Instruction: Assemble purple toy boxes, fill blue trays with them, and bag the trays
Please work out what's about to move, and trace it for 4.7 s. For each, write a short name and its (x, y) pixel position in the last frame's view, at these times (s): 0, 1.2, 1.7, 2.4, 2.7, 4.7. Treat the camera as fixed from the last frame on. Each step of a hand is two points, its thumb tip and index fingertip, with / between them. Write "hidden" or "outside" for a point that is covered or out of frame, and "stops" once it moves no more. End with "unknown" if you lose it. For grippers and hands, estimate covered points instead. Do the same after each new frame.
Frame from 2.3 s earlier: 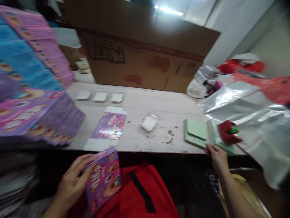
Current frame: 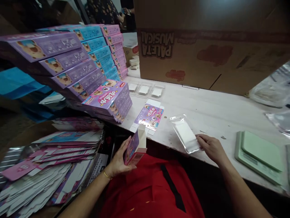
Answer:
purple toy box: (135, 148) (142, 165) (136, 167) (133, 167) (133, 168) (140, 162)
right hand: (195, 138)/(192, 140) (160, 169)/(149, 153) (151, 149)/(149, 146) (141, 147)/(137, 145) (142, 149)/(137, 146) unknown

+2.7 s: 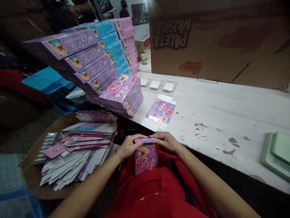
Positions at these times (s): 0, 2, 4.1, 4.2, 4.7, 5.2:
purple toy box: (146, 157) (152, 153) hidden (111, 80) stops
left hand: (144, 141)/(148, 138) (146, 144)/(151, 139) (97, 151)/(93, 145) (95, 156)/(89, 152) (93, 145)/(94, 145) (97, 161)/(96, 163)

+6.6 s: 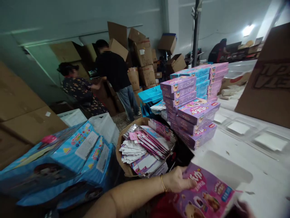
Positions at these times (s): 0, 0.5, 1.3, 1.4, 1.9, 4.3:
purple toy box: (204, 194) (193, 188) (219, 192) (221, 194) (233, 200) hidden
left hand: (198, 187)/(201, 183) (191, 179)/(194, 181) (200, 168)/(205, 163) (201, 168)/(206, 168) (208, 179)/(212, 178) unknown

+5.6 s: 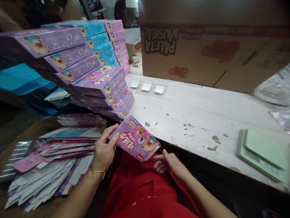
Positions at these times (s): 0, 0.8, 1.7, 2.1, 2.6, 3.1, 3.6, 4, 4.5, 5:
purple toy box: (135, 139) (132, 138) (124, 151) (120, 158) (125, 154) (132, 149) (143, 152) (147, 141) (143, 140) (143, 141)
clear tray with white sheets: (146, 87) (146, 87) (163, 109) (172, 120) (167, 125) (155, 143) (163, 152) (163, 131) (155, 131) (153, 129)
clear tray with white sheets: (159, 90) (159, 90) (176, 104) (186, 112) (188, 111) stops
left hand: (119, 135)/(118, 126) (123, 151)/(136, 139) unknown
right hand: (165, 145)/(155, 154) (142, 117)/(138, 123) unknown

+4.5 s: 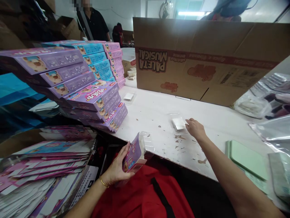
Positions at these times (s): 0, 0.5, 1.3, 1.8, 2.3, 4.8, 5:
purple toy box: (134, 155) (134, 156) (116, 176) (117, 173) (119, 186) hidden (131, 183)
left hand: (133, 170)/(130, 143) (135, 175)/(130, 144) (112, 188)/(121, 182) (116, 177)/(117, 158) (109, 171)/(117, 162) unknown
right hand: (188, 123)/(187, 123) (151, 148)/(145, 139) unknown

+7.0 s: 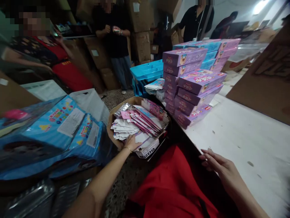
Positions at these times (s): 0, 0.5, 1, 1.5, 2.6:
purple toy box: hidden hidden (141, 140) (150, 154) (200, 165)
left hand: (142, 142)/(137, 135) (139, 143)/(139, 140) (136, 140)/(137, 138) (155, 173)/(155, 176) (177, 150)/(179, 132)
right hand: (208, 155)/(203, 151) (204, 170)/(199, 165) (200, 175)/(195, 171) (174, 152)/(168, 150) (232, 174)/(225, 164)

